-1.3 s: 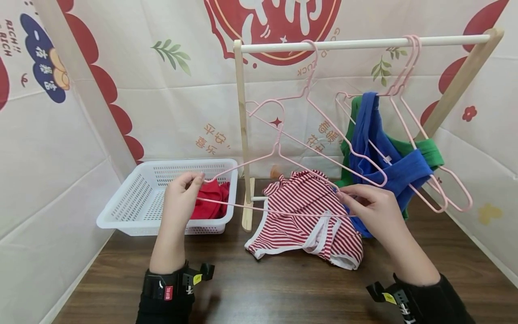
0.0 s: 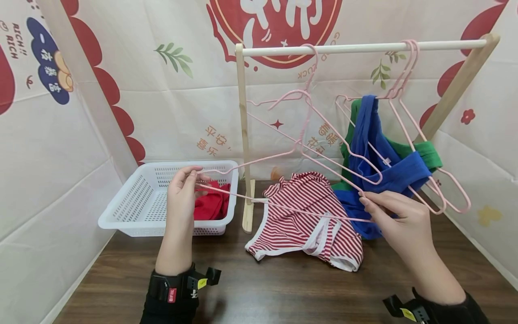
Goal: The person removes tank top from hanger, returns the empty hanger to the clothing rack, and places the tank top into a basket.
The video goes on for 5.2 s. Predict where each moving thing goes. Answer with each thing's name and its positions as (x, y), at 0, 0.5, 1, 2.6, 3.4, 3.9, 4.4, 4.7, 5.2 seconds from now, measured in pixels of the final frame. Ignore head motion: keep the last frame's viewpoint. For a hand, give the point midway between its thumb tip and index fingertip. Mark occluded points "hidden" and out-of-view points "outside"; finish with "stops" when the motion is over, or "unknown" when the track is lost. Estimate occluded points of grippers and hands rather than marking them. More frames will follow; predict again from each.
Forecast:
pink hanger: (295, 169) (317, 150) (355, 136) hidden (396, 118) (376, 108) (357, 107) (346, 114) (340, 121)
left hand: (206, 169) (209, 170) (210, 171) (213, 173) (215, 173) (219, 173) (226, 176) (229, 177) (233, 178)
right hand: (372, 198) (393, 190) (424, 183) unknown

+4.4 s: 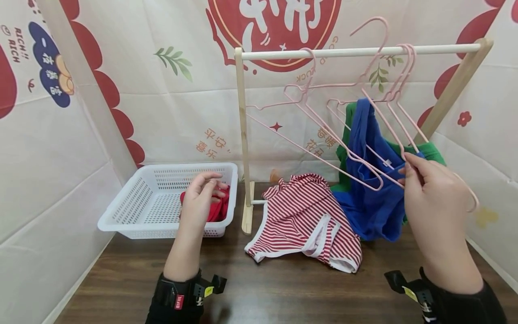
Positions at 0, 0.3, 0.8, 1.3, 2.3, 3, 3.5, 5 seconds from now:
pink hanger: (355, 110) (344, 116) (338, 123) stops
left hand: (226, 178) (228, 179) (232, 180) (233, 181) (245, 185) (273, 215) (273, 234) (263, 241)
right hand: (414, 156) (407, 154) (401, 158) (397, 160) (343, 188) (322, 214) (320, 219) (323, 219)

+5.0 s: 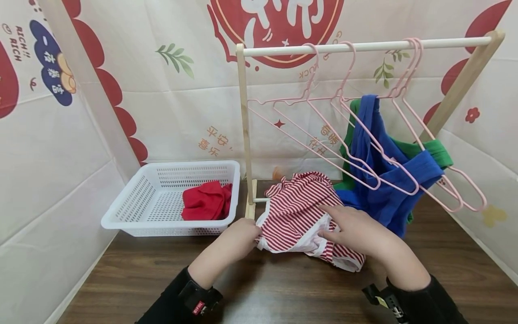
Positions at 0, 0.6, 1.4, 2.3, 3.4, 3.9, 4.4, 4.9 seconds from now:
red and white striped tank top: (303, 216) (304, 215) (271, 204) (288, 217) (286, 216) (286, 213) (283, 210) (274, 198)
left hand: (266, 240) (258, 195) (236, 164) (293, 196) (299, 227) (292, 226) (289, 215) (276, 192)

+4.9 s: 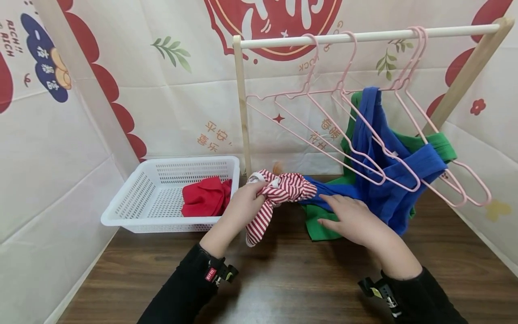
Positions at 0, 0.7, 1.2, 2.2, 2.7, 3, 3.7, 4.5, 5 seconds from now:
red and white striped tank top: (274, 194) (263, 189) (243, 182) (182, 163) (194, 174) (197, 180) (203, 186) (207, 186) (204, 182)
left hand: (276, 188) (256, 171) (228, 158) (167, 143) (180, 154) (184, 161) (211, 173) (225, 186) (228, 189)
right hand: (327, 208) (326, 205) (325, 206) (324, 208) (322, 209) (322, 209) (305, 206) (294, 212) (290, 209)

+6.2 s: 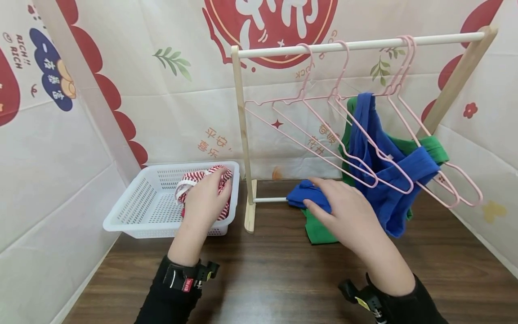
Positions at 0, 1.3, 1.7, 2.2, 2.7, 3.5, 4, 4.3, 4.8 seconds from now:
blue tank top: (381, 179) (381, 179) (381, 179) (377, 180) (374, 180) (370, 179) (373, 171) (371, 174) (367, 180)
pink hanger: (393, 130) (393, 130) (393, 128) (391, 126) (386, 125) (379, 125) (385, 112) (382, 118) (366, 132)
left hand: (236, 174) (248, 182) (253, 187) (248, 184) stops
right hand: (314, 189) (430, 154) (434, 158) (436, 163) (429, 166) (427, 161) (439, 157) (440, 159) (432, 164)

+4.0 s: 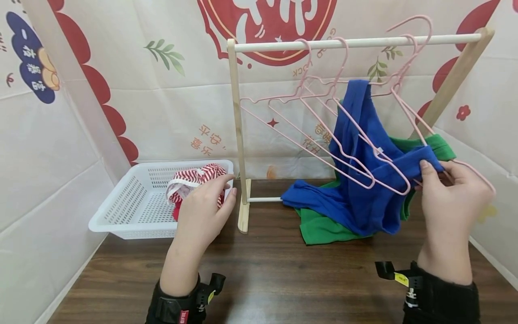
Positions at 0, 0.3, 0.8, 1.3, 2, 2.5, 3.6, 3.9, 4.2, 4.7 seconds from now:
blue tank top: (371, 173) (368, 175) (363, 181) (358, 188) (349, 193) (341, 198) (340, 204) (336, 208) (333, 211) (329, 214)
pink hanger: (384, 112) (380, 118) (363, 132) (353, 141) (335, 159) (325, 167) (318, 175) (312, 180) (308, 184) (302, 189)
left hand: (242, 183) (242, 183) (241, 182) (239, 182) (233, 177) (233, 176) (235, 174) (247, 180) (257, 188) (258, 202)
right hand: (437, 159) (438, 162) (429, 166) (419, 170) (401, 179) (393, 186) (386, 193) (378, 197) (375, 198) (371, 201)

